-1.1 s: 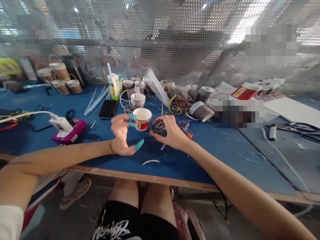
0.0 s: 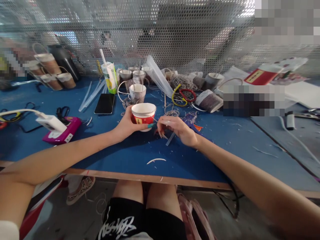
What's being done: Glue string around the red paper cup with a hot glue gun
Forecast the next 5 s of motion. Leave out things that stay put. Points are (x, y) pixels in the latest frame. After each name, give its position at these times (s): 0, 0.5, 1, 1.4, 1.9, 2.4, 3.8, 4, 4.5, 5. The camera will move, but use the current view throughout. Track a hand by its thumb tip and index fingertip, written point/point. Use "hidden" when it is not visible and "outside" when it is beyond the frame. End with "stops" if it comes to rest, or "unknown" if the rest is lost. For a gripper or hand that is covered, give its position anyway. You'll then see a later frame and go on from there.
red paper cup: (144, 117) (146, 118) (147, 120) (147, 120) (149, 123) (150, 125) (139, 115) (135, 110) (127, 103) (135, 108)
blue hot glue gun: (191, 127) (191, 127) (191, 127) (191, 127) (191, 127) (191, 127) hidden hidden (191, 128) (210, 86)
left hand: (150, 126)/(139, 109) (151, 128)/(143, 111) (152, 129)/(143, 113) (152, 130)/(144, 113) (152, 133)/(150, 114) (150, 133)/(150, 116) (146, 123)/(146, 111) (145, 118)/(138, 102) (137, 105)/(131, 98) (142, 112)/(141, 104)
right hand: (163, 120)/(162, 131) (165, 112)/(165, 126) (166, 109)/(165, 121) (164, 109)/(165, 122) (164, 109)/(166, 123) (164, 108)/(167, 123) (172, 103)/(164, 109) (175, 100)/(165, 112) (196, 138)/(201, 133) (197, 98)/(201, 98)

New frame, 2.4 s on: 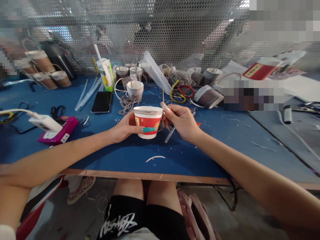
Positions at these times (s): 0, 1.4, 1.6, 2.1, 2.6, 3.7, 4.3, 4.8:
red paper cup: (148, 122) (136, 112) (132, 107) (124, 100) (132, 105) (137, 112) stops
blue hot glue gun: (197, 124) hidden hidden (190, 125) (209, 81) (182, 107) stops
tangled beige string: (164, 123) (162, 120) (162, 120) (157, 122) stops
left hand: (148, 131)/(148, 114) (144, 120)/(144, 108) (143, 115)/(136, 99) (134, 103)/(128, 95) (140, 110)/(139, 101) (148, 115)/(144, 108) stops
right hand: (162, 105)/(165, 120) (171, 100)/(162, 105) (173, 96)/(163, 109) (195, 134)/(200, 129) (196, 93)/(199, 94) (160, 115)/(172, 125) (160, 116)/(175, 129) (162, 115)/(174, 126)

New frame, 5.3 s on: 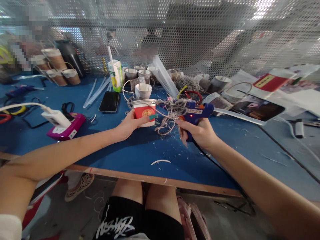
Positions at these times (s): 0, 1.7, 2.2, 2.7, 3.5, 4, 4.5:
blue hot glue gun: (195, 113) hidden (215, 139) stops
left hand: (153, 117)/(149, 110) (151, 115)/(148, 110) (150, 114)/(150, 110) (154, 116)/(153, 110) (151, 123)/(155, 112) stops

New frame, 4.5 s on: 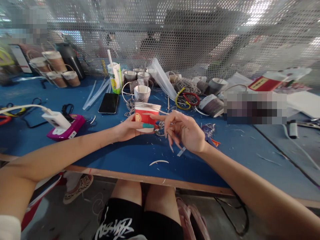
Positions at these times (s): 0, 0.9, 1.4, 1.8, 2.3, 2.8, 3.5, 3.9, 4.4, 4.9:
red paper cup: (147, 117) (144, 113) (137, 106) (138, 107) (139, 107) (140, 111) (143, 114) stops
blue hot glue gun: (210, 138) (210, 138) (207, 137) (206, 137) (207, 141) (194, 110) (188, 118) (190, 118) (191, 118) (192, 118)
tangled beige string: (162, 129) (165, 124) (167, 125) (165, 128) stops
left hand: (148, 126)/(154, 115) (141, 120)/(148, 111) (143, 112)/(145, 102) (143, 113)/(145, 101) (144, 114)/(146, 104) (151, 116)/(148, 110) (155, 121)/(151, 113) (154, 121)/(150, 113) stops
right hand: (176, 113)/(170, 129) (178, 107)/(174, 120) (178, 105)/(181, 119) (199, 135)/(215, 134) (203, 144)/(211, 144) (171, 117)/(178, 120) (166, 122)/(175, 127) (170, 123)/(176, 125) (172, 124)/(176, 125) (174, 124)/(177, 125)

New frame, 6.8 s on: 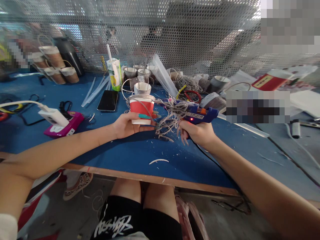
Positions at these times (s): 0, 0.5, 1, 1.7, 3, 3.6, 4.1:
red paper cup: (142, 110) (141, 108) (140, 107) (144, 111) (150, 115) (149, 114) (146, 116)
blue hot glue gun: (199, 115) (197, 113) (203, 134) (206, 133) (206, 133) hidden hidden
left hand: (142, 116)/(152, 112) (140, 114)/(151, 110) (146, 110)/(148, 107) (140, 114)/(152, 109) (145, 119)/(154, 111) (141, 114)/(155, 113) (141, 127)/(155, 116)
right hand: (178, 123)/(184, 130) (178, 121)/(185, 126) (195, 138)/(212, 135) (168, 116)/(169, 120) (185, 113)/(178, 132) (191, 111)/(184, 130) (196, 103)/(188, 124)

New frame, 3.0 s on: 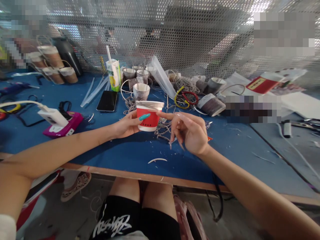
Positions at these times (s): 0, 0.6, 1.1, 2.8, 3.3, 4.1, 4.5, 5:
red paper cup: (149, 115) (147, 115) (145, 116) (141, 110) (144, 112) stops
blue hot glue gun: (209, 137) hidden hidden (226, 119) (200, 108) (191, 113) (192, 113) (195, 113)
left hand: (144, 119)/(153, 112) (140, 114)/(154, 114) (140, 126)/(154, 116) (146, 118)/(149, 106) (147, 119)/(149, 111) (150, 118)/(149, 114) (148, 118)/(150, 114) (146, 117)/(150, 113)
right hand: (182, 114)/(176, 132) (188, 111)/(182, 130) (193, 104)/(185, 124) (207, 124)/(215, 134) (170, 115)/(179, 122) (163, 117)/(179, 128) (164, 118)/(182, 129) (167, 118)/(183, 130)

